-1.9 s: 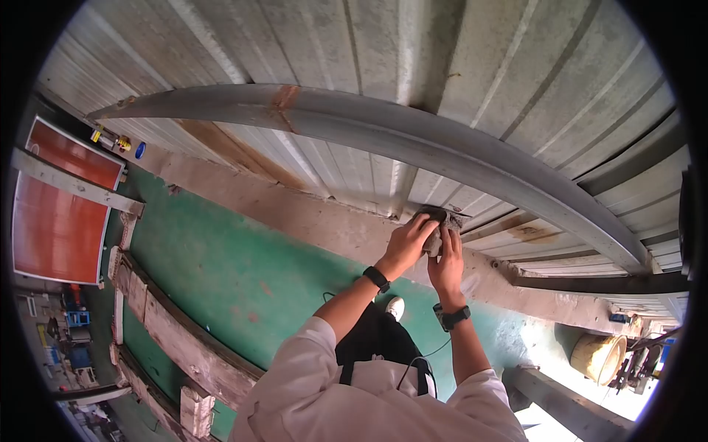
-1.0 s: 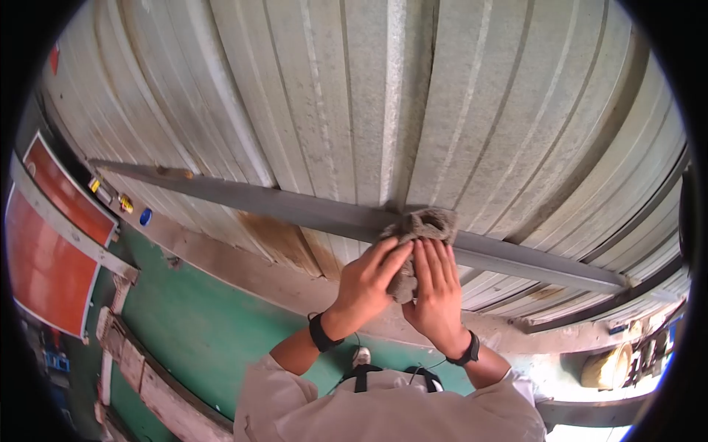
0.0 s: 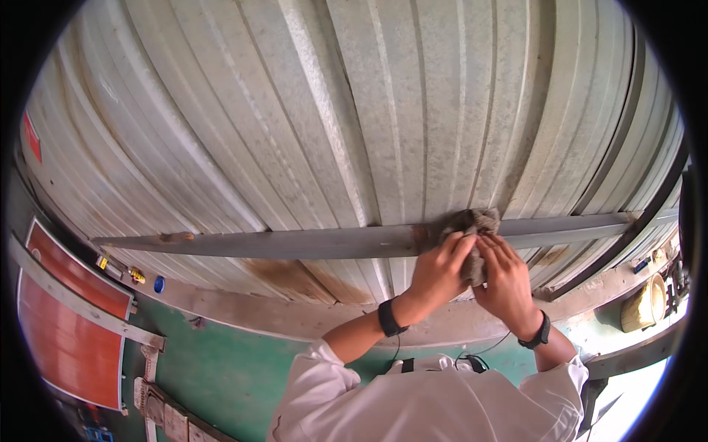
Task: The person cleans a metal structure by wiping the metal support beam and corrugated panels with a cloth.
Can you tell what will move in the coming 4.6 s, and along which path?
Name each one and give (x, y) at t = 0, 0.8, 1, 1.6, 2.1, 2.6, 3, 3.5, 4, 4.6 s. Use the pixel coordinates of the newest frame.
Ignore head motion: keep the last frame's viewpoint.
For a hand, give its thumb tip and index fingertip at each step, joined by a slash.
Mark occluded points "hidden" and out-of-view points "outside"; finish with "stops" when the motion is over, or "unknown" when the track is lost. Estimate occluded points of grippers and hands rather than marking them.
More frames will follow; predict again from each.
gray-brown cloth: (473, 239) (402, 195) (405, 161) (486, 222) (364, 241) (415, 257) (461, 273) (379, 277) (435, 284) (464, 277)
left hand: (467, 267)/(475, 235) (387, 214)/(399, 187) (397, 180)/(398, 148) (464, 241)/(483, 213) (352, 273)/(362, 237) (417, 275)/(417, 250) (452, 285)/(458, 269) (375, 282)/(373, 266) (428, 294)/(432, 280) (461, 274)/(469, 259)
right hand: (481, 277)/(480, 239) (414, 239)/(409, 192) (414, 215)/(409, 157) (476, 261)/(487, 220) (372, 284)/(366, 237) (429, 284)/(422, 257) (459, 301)/(463, 271) (395, 299)/(381, 269) (432, 300)/(437, 282) (456, 286)/(469, 260)

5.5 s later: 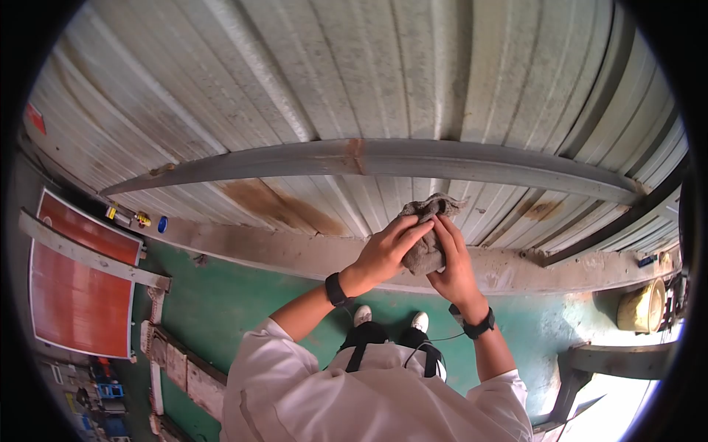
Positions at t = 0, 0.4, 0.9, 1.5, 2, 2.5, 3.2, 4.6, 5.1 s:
gray-brown cloth: (427, 232) (282, 167) (202, 127) (247, 106) (210, 125) (271, 106) (201, 112) (330, 162) (292, 184)
left hand: (416, 251)/(432, 224) (278, 205)/(258, 176) (199, 149)/(188, 128) (238, 128)/(226, 99) (215, 141)/(197, 116) (261, 133)/(253, 103) (206, 130)/(185, 107) (328, 188)/(316, 160) (283, 198)/(277, 178)
right hand: (431, 265)/(434, 218) (305, 220)/(266, 166) (219, 149)/(196, 124) (267, 131)/(243, 95) (220, 144)/(194, 119) (283, 141)/(263, 101) (206, 146)/(182, 106) (324, 199)/(315, 155) (287, 211)/(281, 184)

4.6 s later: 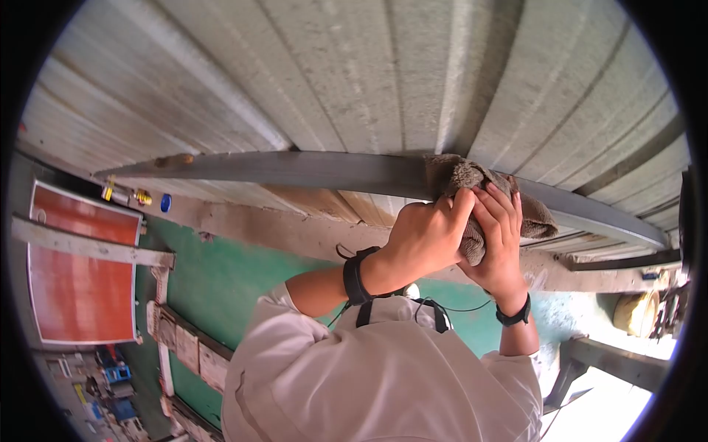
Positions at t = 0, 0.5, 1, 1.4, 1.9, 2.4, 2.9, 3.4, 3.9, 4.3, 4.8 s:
gray-brown cloth: (478, 202) (400, 208) (369, 214) (405, 218) (422, 227) (423, 247) (227, 183) (217, 179) (287, 179) (274, 201) (112, 173)
left hand: (464, 230)/(463, 198) (384, 224)/(384, 202) (354, 221)/(350, 199) (399, 215)/(393, 195) (414, 241)/(415, 223) (414, 268)/(430, 250) (229, 209)/(209, 173) (219, 205)/(202, 172) (280, 208)/(268, 165) (272, 222)/(264, 186) (127, 194)/(104, 190)
right hand: (455, 241)/(471, 197) (382, 236)/(387, 208) (363, 228)/(354, 202) (402, 222)/(395, 199) (415, 247)/(421, 220) (408, 271)/(436, 249) (230, 204)/(219, 178) (224, 204)/(212, 181) (282, 213)/(281, 185) (272, 214)/(274, 199) (129, 180)/(107, 183)

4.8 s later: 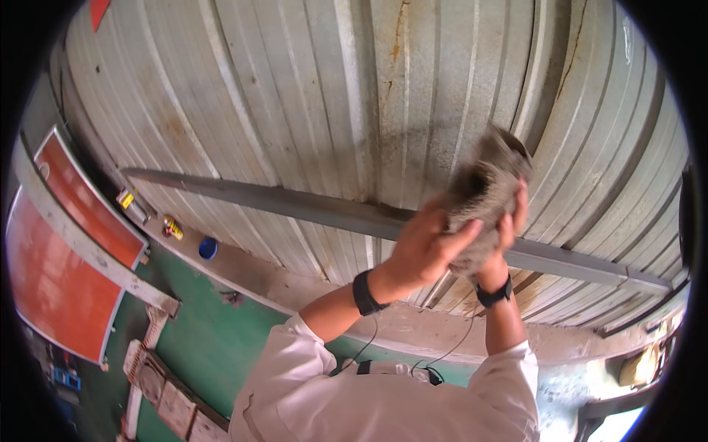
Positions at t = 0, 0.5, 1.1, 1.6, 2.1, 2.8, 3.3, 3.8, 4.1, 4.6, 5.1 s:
gray-brown cloth: (487, 199) (425, 177) (466, 159) (426, 193) (474, 144) (401, 177) (402, 184) (481, 119) (483, 184) (450, 289) (385, 271)
left hand: (464, 240)/(479, 217) (404, 206)/(412, 174) (445, 170)/(457, 140) (401, 221)/(417, 177) (443, 150)/(466, 128) (377, 184)/(393, 163) (389, 191)/(395, 170) (456, 134)/(469, 103) (465, 190)/(473, 170) (433, 291)/(447, 279) (375, 275)/(377, 265)
right hand: (461, 221)/(501, 212) (434, 202)/(428, 165) (466, 193)/(469, 133) (441, 199)/(432, 172) (489, 164)/(484, 127) (418, 185)/(410, 168) (423, 195)/(414, 175) (495, 134)/(488, 100) (496, 195)/(492, 167) (466, 302)/(464, 282) (398, 279)/(394, 264)

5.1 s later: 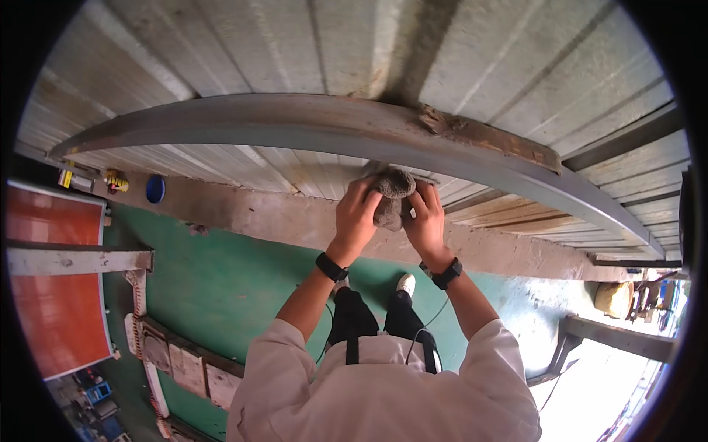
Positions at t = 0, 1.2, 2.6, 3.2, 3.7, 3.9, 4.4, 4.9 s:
gray-brown cloth: (392, 197) (404, 186) (367, 199) (451, 208) (274, 179) (263, 205) (260, 7) (157, 63)
left hand: (378, 203)/(380, 190) (392, 195)/(391, 188) (361, 206)/(363, 194) (442, 216)/(445, 207) (272, 188)/(262, 169) (262, 216)/(252, 194) (238, 74)/outside (162, 89)/(129, 51)
right hand: (411, 207)/(406, 187) (416, 199)/(416, 180) (379, 217)/(374, 191) (449, 222)/(457, 200) (294, 196)/(280, 164) (289, 230)/(271, 195) (331, 142)/outside (189, 137)/(141, 45)

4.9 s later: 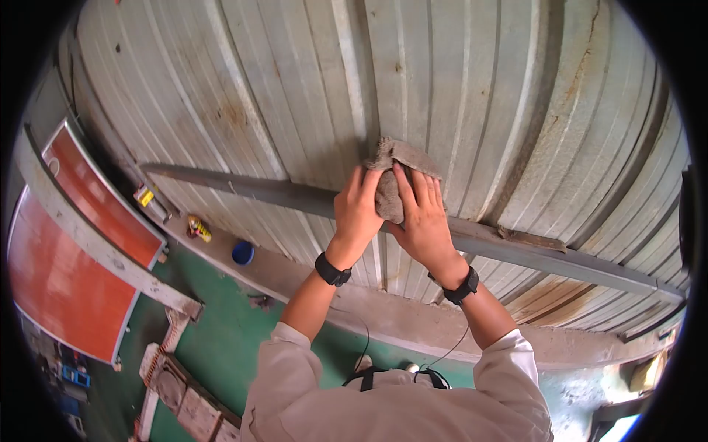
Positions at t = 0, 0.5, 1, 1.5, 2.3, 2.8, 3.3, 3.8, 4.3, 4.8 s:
gray-brown cloth: (396, 177) (471, 177) (394, 171) (481, 192) (465, 189) (394, 116) (390, 206) (432, 277) (394, 270) (436, 269)
left hand: (388, 190)/(386, 162) (451, 191)/(461, 165) (381, 189)/(381, 158) (458, 206)/(472, 180) (441, 203)/(457, 171) (385, 130)/(380, 101) (372, 233)/(381, 193) (413, 289)/(427, 274) (388, 275)/(388, 262) (430, 279)/(429, 269)
right hand: (393, 220)/(399, 165) (478, 210)/(479, 166) (415, 183)/(398, 157) (495, 205)/(490, 179) (481, 196)/(478, 175) (423, 125)/(407, 95) (402, 213)/(395, 193) (436, 301)/(440, 273) (399, 291)/(398, 267) (431, 287)/(434, 262)

